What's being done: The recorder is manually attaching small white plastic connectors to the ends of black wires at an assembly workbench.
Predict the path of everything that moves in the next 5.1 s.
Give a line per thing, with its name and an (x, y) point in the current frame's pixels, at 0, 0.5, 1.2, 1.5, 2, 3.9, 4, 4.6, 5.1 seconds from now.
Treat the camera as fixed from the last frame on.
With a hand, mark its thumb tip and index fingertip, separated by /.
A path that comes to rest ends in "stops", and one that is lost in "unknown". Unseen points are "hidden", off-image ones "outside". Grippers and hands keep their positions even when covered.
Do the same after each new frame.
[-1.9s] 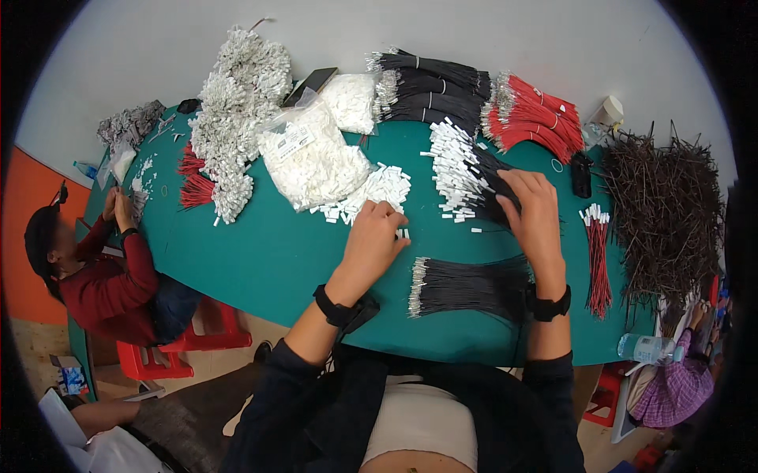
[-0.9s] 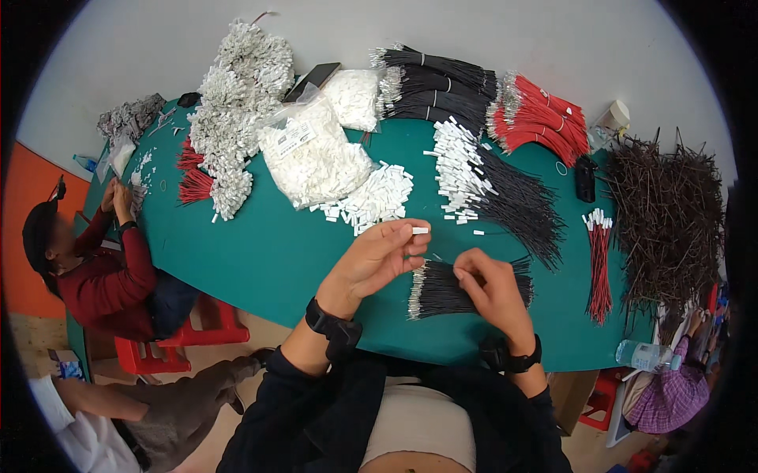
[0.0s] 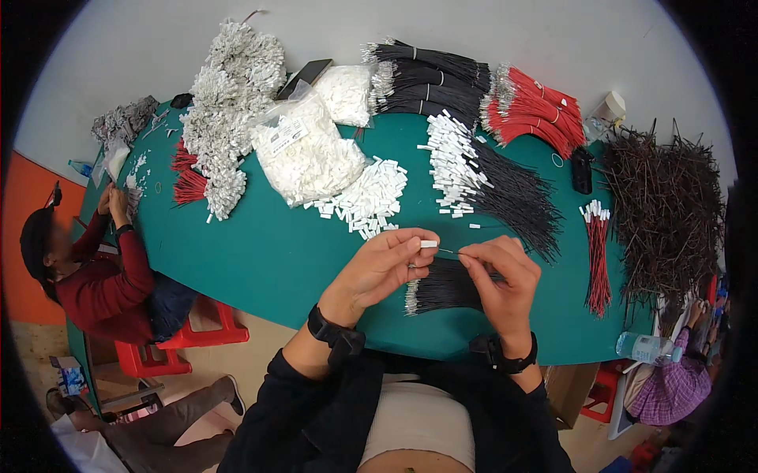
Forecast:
small white plastic connector: hidden hidden hidden hidden hidden (390, 223) (390, 221) (420, 237) (425, 244)
black wire with metal terminal: hidden hidden hidden hidden hidden (460, 274) (460, 274) (469, 261) (470, 257)
left hand: (414, 238)/(436, 239) (417, 238)/(437, 247) (417, 238)/(438, 246) (424, 246)/(430, 247) (425, 253)/(425, 253) (387, 231)/(390, 218) (387, 229)/(389, 215) (417, 249)/(420, 228) (417, 251)/(429, 236)
right hand: (463, 258)/(466, 250) (460, 257)/(465, 251) (456, 256)/(459, 251) (459, 253)/(461, 250) (454, 257)/(455, 251) (446, 275)/(448, 270) (447, 275)/(448, 269) (454, 261)/(455, 250) (459, 256)/(461, 248)

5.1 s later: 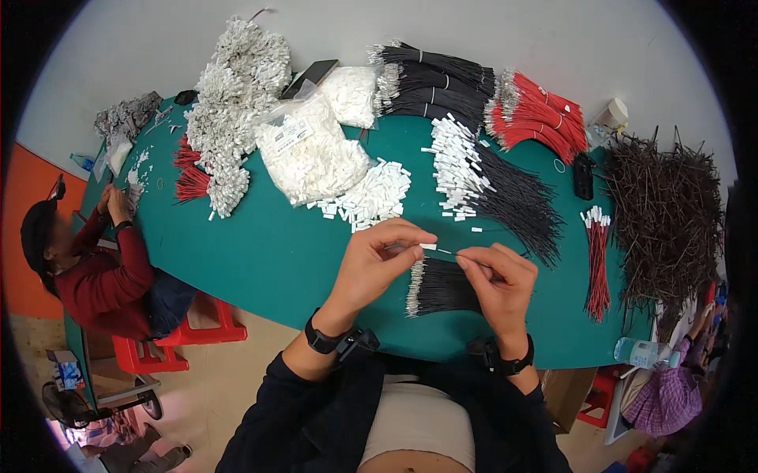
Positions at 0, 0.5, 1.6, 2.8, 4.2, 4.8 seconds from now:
small white plastic connector: hidden hidden hidden hidden (403, 218) (415, 233)
left hand: (420, 253)/(432, 238) (421, 253)/(433, 238) (424, 261)/(427, 251) (430, 260)/(432, 251) (400, 222)/(408, 215) (401, 226)/(425, 226)
right hand: (461, 259)/(463, 251) (461, 256)/(464, 253) (451, 260)/(455, 256) (449, 259)/(452, 255) (450, 272)/(451, 270) (462, 270)/(463, 264)

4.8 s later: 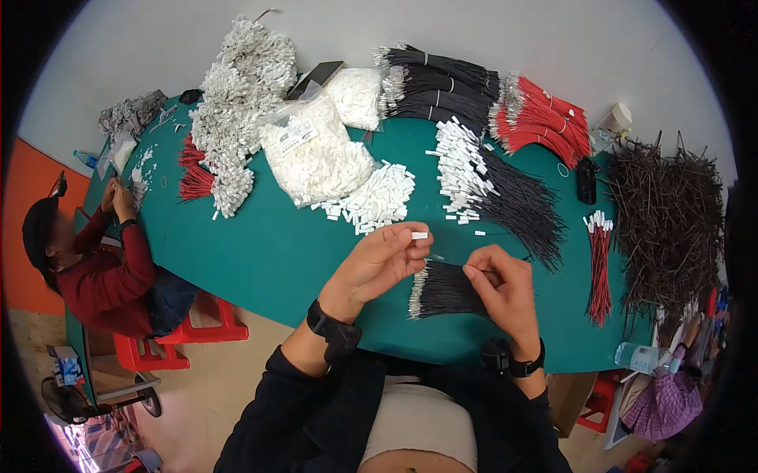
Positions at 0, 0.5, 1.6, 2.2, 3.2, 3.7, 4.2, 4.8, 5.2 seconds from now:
small white plastic connector: (419, 235) (434, 248) (436, 257) (440, 259) hidden hidden hidden hidden hidden
small white plastic connector: hidden hidden hidden hidden hidden (395, 228) (415, 231) (425, 237) (427, 245)
black wire with metal terminal: hidden hidden hidden hidden hidden (463, 278) (465, 276) (466, 269) (470, 263)
left hand: (405, 228)/(429, 229) (427, 252)/(432, 242) (430, 262)/(432, 252) (433, 263)/(436, 253) (418, 233)/(419, 213) (394, 234)/(396, 227) (414, 230)/(420, 220) (418, 233)/(421, 230) (421, 239)/(423, 235)
right hand: (465, 273)/(467, 267) (467, 263)/(471, 252) (457, 264)/(460, 257) (458, 266)/(460, 260) (493, 230)/(492, 222) (452, 279)/(455, 272) (456, 282)/(458, 276) (464, 274)/(465, 267) (465, 263)/(469, 256)

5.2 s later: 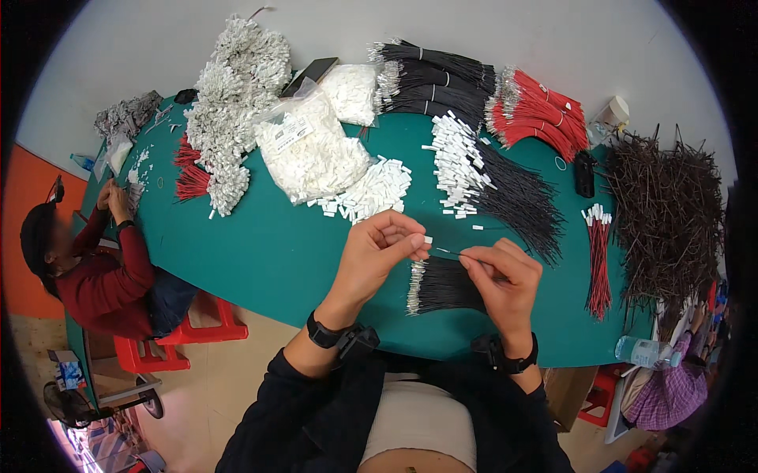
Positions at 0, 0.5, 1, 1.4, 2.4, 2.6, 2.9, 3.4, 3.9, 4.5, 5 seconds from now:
small white plastic connector: (426, 240) (433, 243) (433, 249) (440, 257) hidden hidden hidden hidden hidden hidden hidden
small white plastic connector: hidden hidden hidden hidden hidden hidden hidden hidden (377, 241) (378, 243) (437, 224)
black wire with metal terminal: hidden hidden hidden hidden hidden hidden hidden hidden (463, 280) (473, 268) (492, 235)
pile of black wires with white connectors: (493, 184) (493, 184) (493, 184) (493, 184) (494, 180) (491, 180) (493, 175) (492, 168) stops
left hand: (421, 234)/(423, 230) (425, 239)/(430, 233) (429, 248)/(431, 241) (435, 258)/(436, 251) (422, 238)/(425, 227) (416, 236)/(419, 229) (422, 237)/(424, 230) (370, 230)/(366, 220) (376, 247)/(374, 237) (375, 248)/(379, 238) (433, 231)/(438, 218)
right hand: (465, 258)/(469, 251) (466, 258)/(470, 252) (460, 257)/(463, 252) (458, 258)/(460, 253) (499, 207)/(501, 178) (497, 229)/(499, 206) (488, 192)/(491, 178) (497, 198)/(499, 177) (458, 287)/(459, 277) (464, 272)/(468, 266) (483, 237)/(486, 230)

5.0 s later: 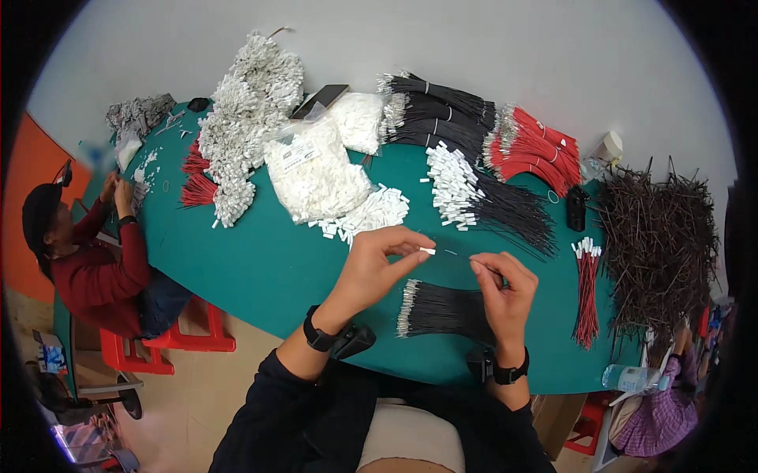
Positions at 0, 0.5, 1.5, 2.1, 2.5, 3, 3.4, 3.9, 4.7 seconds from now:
small white plastic connector: (428, 251) (432, 261) (429, 258) (426, 257) (432, 264) (431, 265) (435, 268) hidden hidden
black wire with metal terminal: (480, 263) (476, 270) (471, 269) (468, 267) (465, 268) (462, 269) (460, 270) hidden hidden
left hand: (424, 257)/(429, 245) (426, 265)/(432, 254) (421, 258)/(426, 247) (423, 262)/(425, 250) (427, 268)/(427, 258) (427, 271)/(428, 263) (428, 272)/(429, 265) (414, 233)/(416, 218) (405, 251)/(407, 238)
right hand: (471, 264)/(474, 257) (465, 271)/(469, 264) (460, 269)/(465, 263) (457, 265)/(462, 265) (451, 267)/(454, 266) (448, 270)/(451, 266) (446, 271)/(448, 267) (487, 249)/(487, 238) (441, 297)/(444, 286)

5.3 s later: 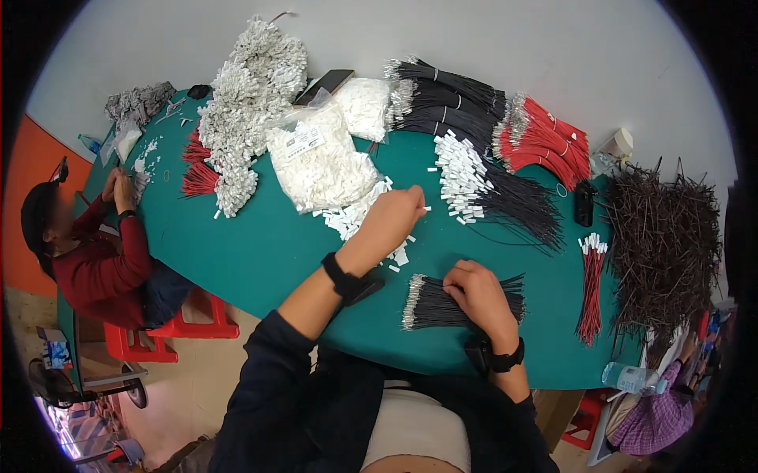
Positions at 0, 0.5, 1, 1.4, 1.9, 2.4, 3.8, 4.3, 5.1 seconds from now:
small white plastic connector: (426, 208) (421, 231) (428, 254) (429, 257) (430, 256) (427, 257) (435, 255) hidden hidden
black wire with metal terminal: (459, 287) (460, 284) (470, 271) (472, 269) (470, 269) (468, 270) (470, 263) hidden hidden
black wire with metal terminal: hidden hidden hidden hidden hidden hidden hidden (453, 287) (468, 273)
left hand: (423, 213)/(417, 206) (417, 236)/(417, 229) (425, 259)/(428, 248) (422, 259)/(428, 248) (422, 259)/(427, 248) (423, 263)/(426, 251) (421, 263)/(423, 248) (401, 221)/(401, 218) (422, 240)/(435, 230)
right hand: (449, 288)/(451, 282) (451, 285)/(453, 282) (461, 273)/(465, 263) (464, 269)/(468, 262) (460, 271)/(465, 261) (458, 269)/(462, 263) (462, 266)/(463, 258) (440, 293)/(442, 284) (457, 276)/(459, 269)

